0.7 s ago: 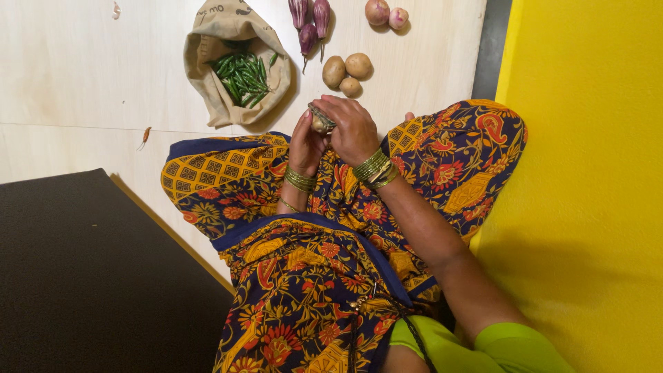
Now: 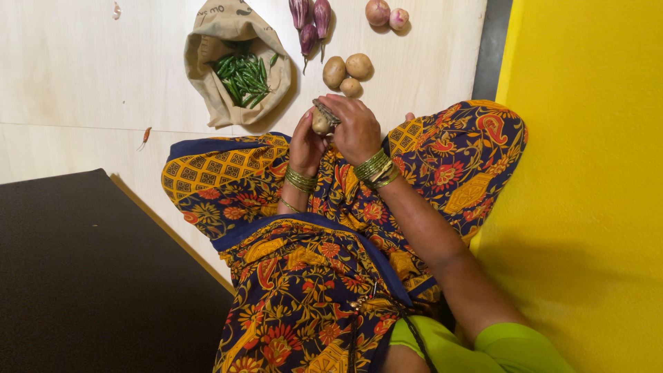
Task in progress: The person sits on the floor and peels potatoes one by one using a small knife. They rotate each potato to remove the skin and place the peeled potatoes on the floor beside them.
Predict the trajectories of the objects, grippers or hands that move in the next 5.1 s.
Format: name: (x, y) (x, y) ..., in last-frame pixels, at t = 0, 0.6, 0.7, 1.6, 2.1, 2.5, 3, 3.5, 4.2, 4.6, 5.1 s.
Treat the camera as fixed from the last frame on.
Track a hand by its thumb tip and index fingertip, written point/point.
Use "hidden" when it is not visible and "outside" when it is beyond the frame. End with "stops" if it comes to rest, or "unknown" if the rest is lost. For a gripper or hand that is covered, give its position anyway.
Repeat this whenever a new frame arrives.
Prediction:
right hand: (342, 123)/(322, 96) (341, 123)/(320, 97) (342, 125)/(323, 97) (348, 121)/(326, 98) (344, 124)/(325, 106) (346, 124)/(327, 109) (344, 125)/(328, 109) (341, 125)/(328, 109) (340, 126)/(330, 108) (335, 125)/(322, 108) (339, 123)/(325, 99)

